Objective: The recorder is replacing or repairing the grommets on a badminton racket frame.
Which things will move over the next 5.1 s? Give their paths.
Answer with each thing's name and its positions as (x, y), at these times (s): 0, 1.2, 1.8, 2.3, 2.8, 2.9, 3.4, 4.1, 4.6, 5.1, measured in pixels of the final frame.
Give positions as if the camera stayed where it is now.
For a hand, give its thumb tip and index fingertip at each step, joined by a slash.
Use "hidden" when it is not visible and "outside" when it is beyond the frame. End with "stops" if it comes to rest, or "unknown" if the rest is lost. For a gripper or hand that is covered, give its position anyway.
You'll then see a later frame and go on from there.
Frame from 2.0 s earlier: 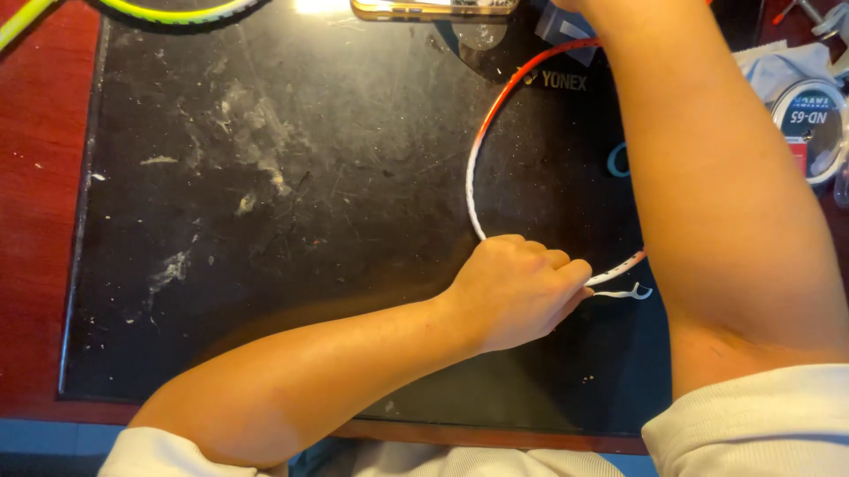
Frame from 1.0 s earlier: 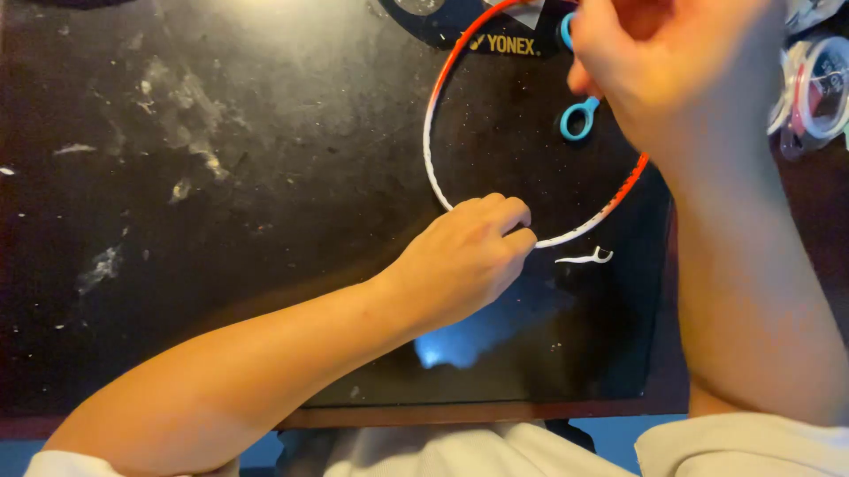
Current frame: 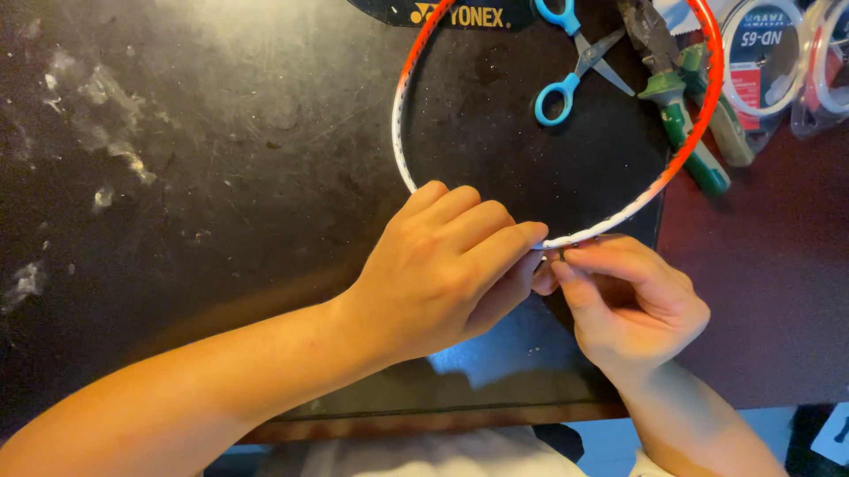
red and white badminton racket: (557, 99) (541, 99) (544, 105) (530, 109) (524, 114) (520, 114) (509, 117) (506, 128) (498, 129) (505, 125)
left hand: (527, 270)/(539, 234) (516, 268)/(533, 224) (527, 265)/(517, 249) (521, 273)/(506, 259) (499, 280)/(498, 258) (498, 281)/(498, 259) (489, 272)/(495, 235) (482, 261)/(487, 228) (482, 249)/(485, 218) (503, 254)/(487, 231)
right hand: (564, 268)/(572, 257) (556, 249)/(571, 245) (554, 263)/(572, 234) (546, 277)/(558, 237) (541, 266)/(551, 234) (537, 266)/(548, 236) (527, 267)/(542, 242) (522, 267)/(532, 235) (514, 261)/(524, 237) (524, 259)/(535, 229)

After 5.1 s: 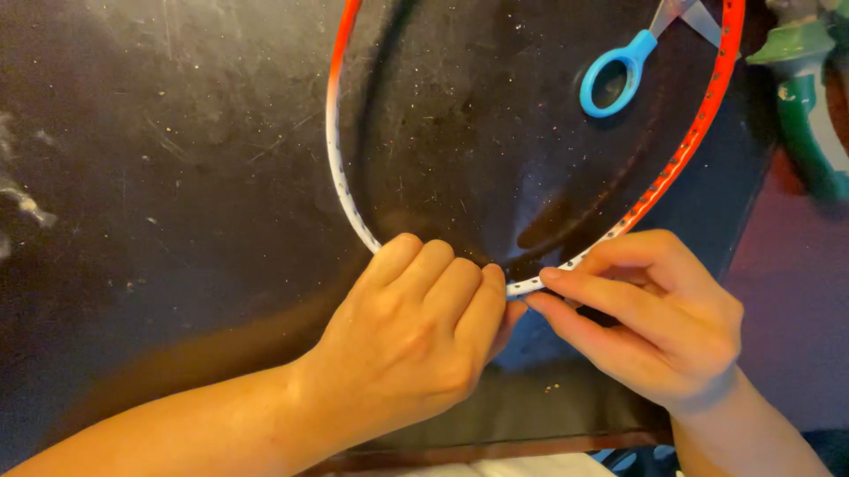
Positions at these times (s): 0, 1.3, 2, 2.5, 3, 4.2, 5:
red and white badminton racket: (528, 117) (506, 131) (525, 126) (655, 187) (661, 284) outside hidden
left hand: (511, 307)/(490, 275) (479, 306)/(458, 325) (486, 326)/(473, 326) (590, 455)/(587, 439) outside outside unknown
right hand: (539, 297)/(558, 267) (540, 312)/(539, 278) (544, 304)/(555, 280) (647, 360)/(680, 361) outside/(700, 452) unknown

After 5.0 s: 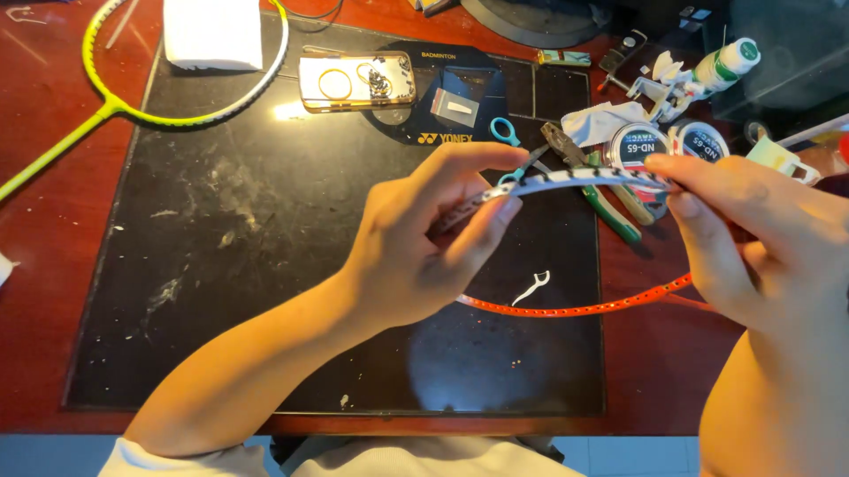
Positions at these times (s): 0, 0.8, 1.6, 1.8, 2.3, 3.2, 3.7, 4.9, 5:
red and white badminton racket: (584, 245) (565, 250) (529, 256) (524, 255) (519, 271) (540, 269) (546, 261) (554, 272) (554, 273)
left hand: (508, 203)/(518, 163) (491, 229)/(505, 214) (475, 223)/(461, 263) (466, 232)/(463, 264) (462, 263)/(446, 294) (486, 283)/(468, 311) (488, 271)/(475, 300) (488, 278)/(480, 311) (489, 279)/(481, 312)
right hand: (683, 192)/(668, 159) (612, 224)/(626, 190) (564, 233)/(568, 203) (561, 238)/(563, 209) (574, 269)/(571, 233) (601, 297)/(592, 243) (605, 285)/(593, 242) (625, 307)/(614, 281) (626, 310)/(615, 282)

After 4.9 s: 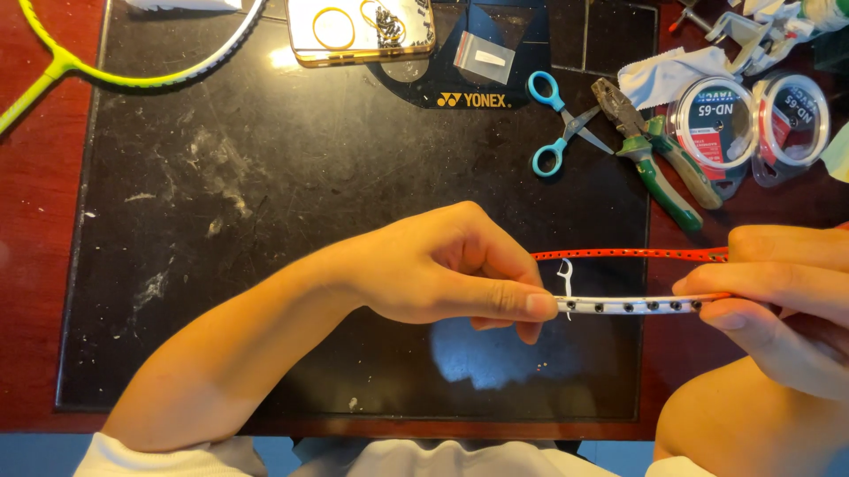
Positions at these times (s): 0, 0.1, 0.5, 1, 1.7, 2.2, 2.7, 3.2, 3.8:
red and white badminton racket: (624, 278) (623, 278) (622, 278) (624, 279) (560, 279) (557, 279) (557, 277) (556, 277) (559, 288)
left hand: (547, 312)/(527, 343) (549, 314)/(528, 343) (551, 314)/(535, 336) (549, 312)/(554, 343) (545, 309)/(551, 341) stops
right hand: (707, 316)/(690, 277) (708, 320)/(692, 278) (704, 323)/(695, 284) (685, 317)/(657, 286) (590, 306)/(600, 337) (569, 316)/(588, 337) (571, 312)/(585, 328) (580, 319)/(578, 341) (584, 319)/(574, 341)

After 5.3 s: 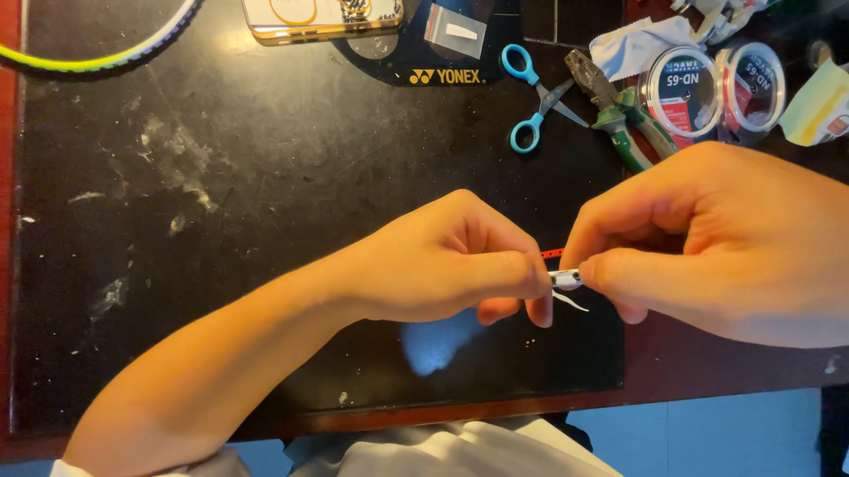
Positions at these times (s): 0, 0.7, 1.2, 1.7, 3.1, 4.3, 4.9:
red and white badminton racket: (560, 266) (563, 269) (596, 220) (596, 227) (562, 435) (480, 214) (457, 173)
left hand: (535, 282)/(542, 317) (551, 273)/(543, 316) (548, 212)/(573, 176) (543, 202)/(556, 206) outside (487, 350)/(446, 345) (447, 299)/(419, 287)
right hand: (588, 282)/(587, 292) (587, 282)/(579, 280) (620, 209)/(599, 173) (622, 210)/(586, 187) (728, 430)/(732, 422) (550, 193)/(568, 183) (462, 297)/(462, 276)

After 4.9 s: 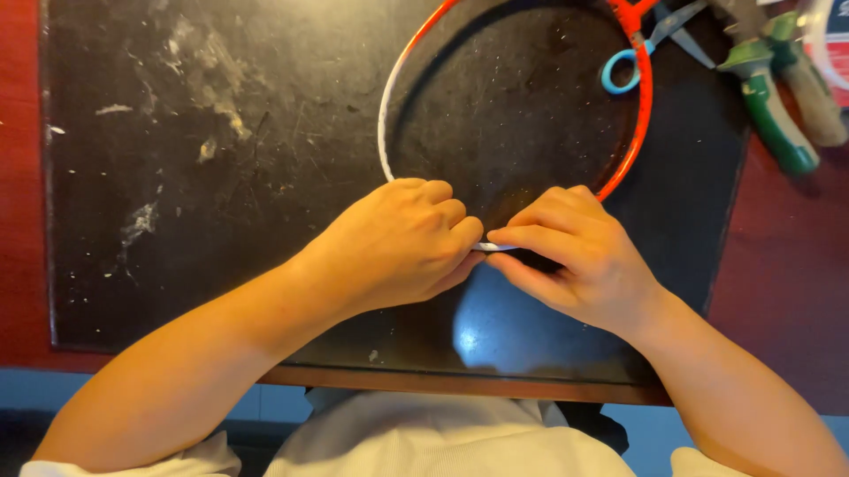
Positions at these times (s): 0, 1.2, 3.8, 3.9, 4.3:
red and white badminton racket: (515, 113) (509, 112) (530, 166) (527, 150) (529, 153)
left hand: (479, 264)/(449, 246) (479, 254)/(444, 250) (451, 300)/(439, 266) (443, 293)/(437, 272) (455, 292)/(468, 272)
right hand: (497, 264)/(500, 241) (474, 259)/(491, 230) outside outside (586, 251)/(582, 239)

